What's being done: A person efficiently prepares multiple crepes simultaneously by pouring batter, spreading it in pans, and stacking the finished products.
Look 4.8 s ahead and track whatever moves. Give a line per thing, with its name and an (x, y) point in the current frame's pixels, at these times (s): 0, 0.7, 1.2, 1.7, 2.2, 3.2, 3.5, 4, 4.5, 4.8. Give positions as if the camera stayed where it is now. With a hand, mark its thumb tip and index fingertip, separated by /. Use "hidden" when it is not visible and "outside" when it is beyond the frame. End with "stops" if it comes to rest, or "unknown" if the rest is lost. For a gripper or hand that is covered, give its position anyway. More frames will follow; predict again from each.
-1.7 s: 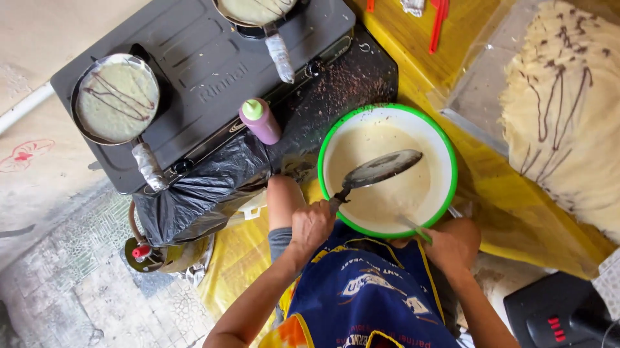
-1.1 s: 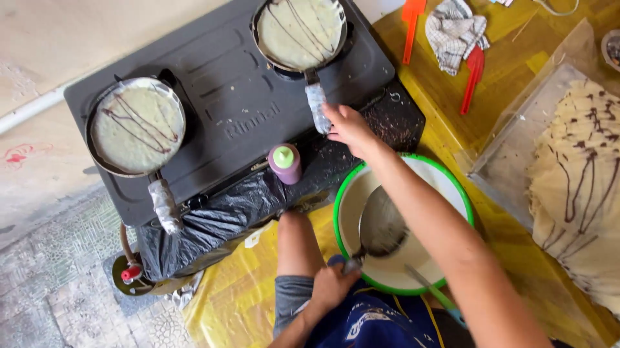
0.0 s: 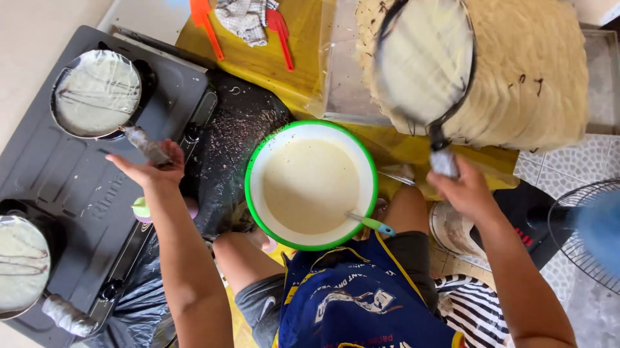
small frying pan with wrapped handle: (424, 60) (392, 55) (86, 272) (115, 299) (293, 213) outside (173, 236) (276, 199) (289, 188) (292, 182)
purple squeeze bottle with green cap: (160, 209) (160, 209) (167, 208) (175, 207) (343, 198) (162, 209) (165, 208) stops
ladle with green handle: (368, 222) (368, 222) (368, 222) (368, 222) (368, 222) (368, 222) (365, 212) (360, 194) (362, 198) (337, 193)
left hand: (110, 155)/(159, 145) (273, 218)/(286, 209) (240, 299)/(233, 284) (208, 343)/outside (309, 269)/(308, 277) outside (243, 308)/(244, 320) (280, 259)/(277, 275) (281, 238)/(276, 253) (282, 230)/(285, 244)
right hand: (427, 176)/(436, 173) (433, 136)/(446, 112) (232, 254)/(250, 277) (166, 217)/(170, 181) (333, 218)/(333, 181) (165, 229)/(163, 190) (278, 222)/(274, 202) (387, 196)/(383, 197) (412, 209)/(404, 194) (395, 208)/(381, 194)

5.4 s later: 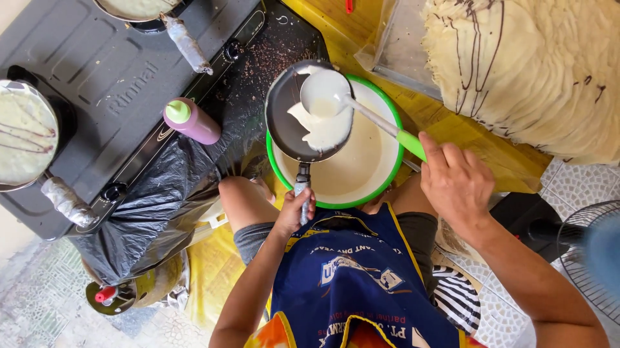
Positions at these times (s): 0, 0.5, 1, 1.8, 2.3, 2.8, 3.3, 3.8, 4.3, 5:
small frying pan with wrapped handle: (309, 110) (348, 130) (361, 131) (338, 133) (340, 145) (329, 136) (357, 137) (80, 100) (9, 134) (9, 134)
small frying pan with wrapped handle: (17, 135) (17, 135) (17, 135) (17, 135) (17, 135) (17, 135) (22, 129) (6, 63) (362, 85) (501, 34)
ladle with green handle: (370, 116) (382, 130) (417, 125) (386, 170) (373, 185) (363, 187) (384, 195) stops
left hand: (310, 188)/(313, 198) (325, 165)/(322, 186) (332, 197)/(323, 206) (292, 192)/(276, 188) (289, 195)/(285, 202) (298, 191)/(289, 196) (280, 183)/(282, 186) (115, 162)/(135, 173) (26, 210)/(74, 194) (209, 203)/(236, 210)
right hand: (433, 159)/(424, 140) (428, 173)/(425, 149) (452, 176)/(457, 154) (414, 191)/(411, 177) (387, 194)/(382, 189) (368, 193)/(373, 175) (61, 187)/(83, 199) (94, 126)/(66, 140) (406, 180)/(383, 167) (522, 128)/(540, 103)

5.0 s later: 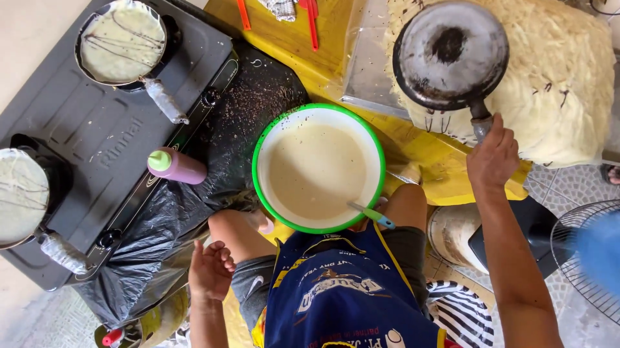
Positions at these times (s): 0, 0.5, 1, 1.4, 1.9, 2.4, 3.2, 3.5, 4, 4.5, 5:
small frying pan with wrapped handle: (450, 55) (216, 120) (93, 264) (234, 197) (316, 183) (209, 177) (249, 180) (286, 166) (290, 162) (274, 153) (281, 133)
purple squeeze bottle with green cap: (177, 165) (177, 165) (162, 163) (281, 199) (366, 195) (287, 144) (172, 165) stops
ladle with green handle: (369, 214) (369, 214) (369, 214) (369, 214) (369, 214) (369, 214) (349, 208) (357, 188) (348, 183) (326, 151) (319, 166)
left hand: (195, 241)/(221, 245) (314, 228)/(296, 201) (179, 313)/(180, 319) (254, 264)/(252, 279) (310, 247)/(304, 259) (238, 260)/(239, 268) (260, 257)/(252, 268) (279, 232)/(264, 242) (276, 215)/(269, 232) (262, 208)/(265, 225) (295, 209)/(296, 216)
right hand: (489, 139)/(497, 116) (297, 189)/(282, 220) (161, 186)/(169, 146) (261, 223)/(278, 182) (352, 213)/(365, 184) (276, 161)/(288, 119) (368, 217)/(373, 209) (386, 189)/(385, 192) (402, 203)/(396, 183) (388, 177)/(375, 161) (393, 195)/(378, 180)

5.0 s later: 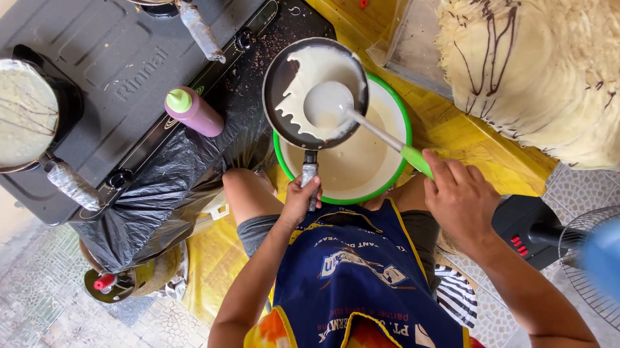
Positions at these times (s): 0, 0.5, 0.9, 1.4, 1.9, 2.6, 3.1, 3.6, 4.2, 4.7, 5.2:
small frying pan with wrapped handle: (160, 2) (160, 2) (160, 2) (160, 2) (160, 2) (160, 2) (160, 2) outside outside (556, 34) (556, 26)
small frying pan with wrapped handle: (315, 94) (357, 138) (348, 129) (352, 128) (343, 136) (346, 136) (332, 122) (315, 135) outside outside outside
ladle with green handle: (375, 130) (389, 130) (412, 133) (386, 183) (377, 185) (382, 191) stops
left hand: (318, 176)/(318, 184) (329, 185)/(319, 199) (319, 191)/(306, 201) (297, 185)/(279, 187) (290, 180)/(282, 187) (299, 188)/(292, 194) (305, 186)/(291, 191) (309, 190)/(301, 205) (190, 16)/(204, 34) (290, 140)/(320, 158) (304, 157)/(323, 167)
right hand: (438, 172)/(427, 155) (426, 174)/(429, 152) (448, 179)/(454, 158) (404, 193)/(399, 189) (389, 194)/(385, 187) (379, 159)/(377, 149) (253, 97)/(250, 86) (174, 9)/(175, 20) (448, 123)/(440, 134) (509, 160)/(548, 128) (527, 135)/(573, 106)

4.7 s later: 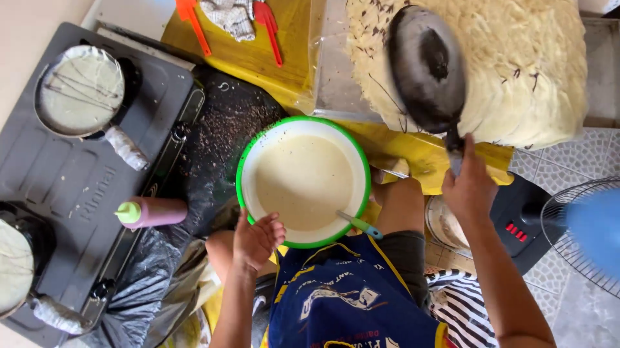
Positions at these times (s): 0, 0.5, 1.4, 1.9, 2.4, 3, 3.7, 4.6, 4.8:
small frying pan with wrapped handle: (426, 68) (429, 54) (22, 303) (195, 235) (279, 202) (89, 276) (235, 195) (280, 176) (262, 173)
purple squeeze bottle with green cap: (153, 212) (153, 212) (153, 212) (244, 228) (328, 210) (188, 201) (150, 211) stops
ladle with green handle: (357, 223) (357, 223) (357, 223) (357, 223) (357, 223) (357, 223) (356, 208) (322, 197) (312, 181)
left hand: (242, 209)/(277, 216) (260, 220)/(283, 222) (171, 336)/(167, 332) (233, 298)/(238, 312) (290, 266)/(292, 276) (189, 324)/(199, 330) (253, 264)/(253, 282) (270, 227)/(270, 242) (259, 225)/(261, 240)
right hand: (451, 171)/(472, 135) (463, 140)/(486, 110) (190, 226)/(190, 181) (232, 257)/(233, 211) (317, 231)/(325, 199) (188, 225)/(190, 183) (378, 221)/(377, 203) (373, 215)/(372, 197) (374, 203)/(362, 185)

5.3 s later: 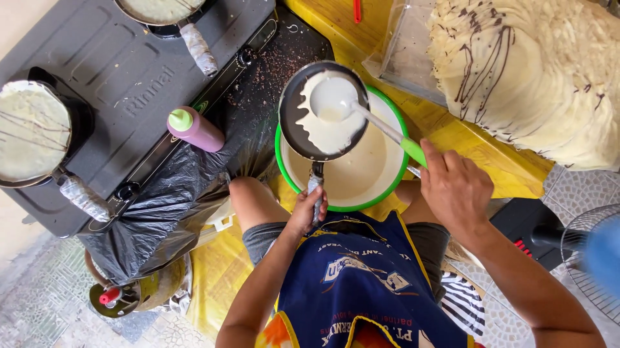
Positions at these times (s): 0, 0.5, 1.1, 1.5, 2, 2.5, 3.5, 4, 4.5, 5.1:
small frying pan with wrapped handle: (324, 110) (357, 140) (359, 134) (347, 130) (346, 150) (331, 136) (2, 125) (49, 133) stops
small frying pan with wrapped handle: (24, 132) (24, 132) (24, 132) (24, 132) (24, 132) (24, 132) (89, 70) (410, 118) (505, 83) (541, 39)
ladle with green handle: (376, 121) (385, 131) (418, 140) (394, 176) (375, 190) (381, 193) (391, 199) stops
left hand: (320, 185)/(325, 197) (331, 175)/(324, 193) (323, 194)/(317, 208) (306, 191)/(283, 196) (305, 197)/(292, 205) (307, 190)/(297, 197) (90, 179)/(104, 187) (72, 237)/(121, 203) (224, 199)/(257, 205) (300, 186)/(313, 195)
right hand: (431, 167)/(424, 144) (424, 176)/(428, 153) (451, 189)/(459, 168) (416, 195)/(415, 188) (396, 204)/(388, 191) (337, 188)/(339, 180) (233, 162)/(197, 159) (433, 217)/(423, 208) (503, 171)/(534, 146) (528, 136)/(567, 104)

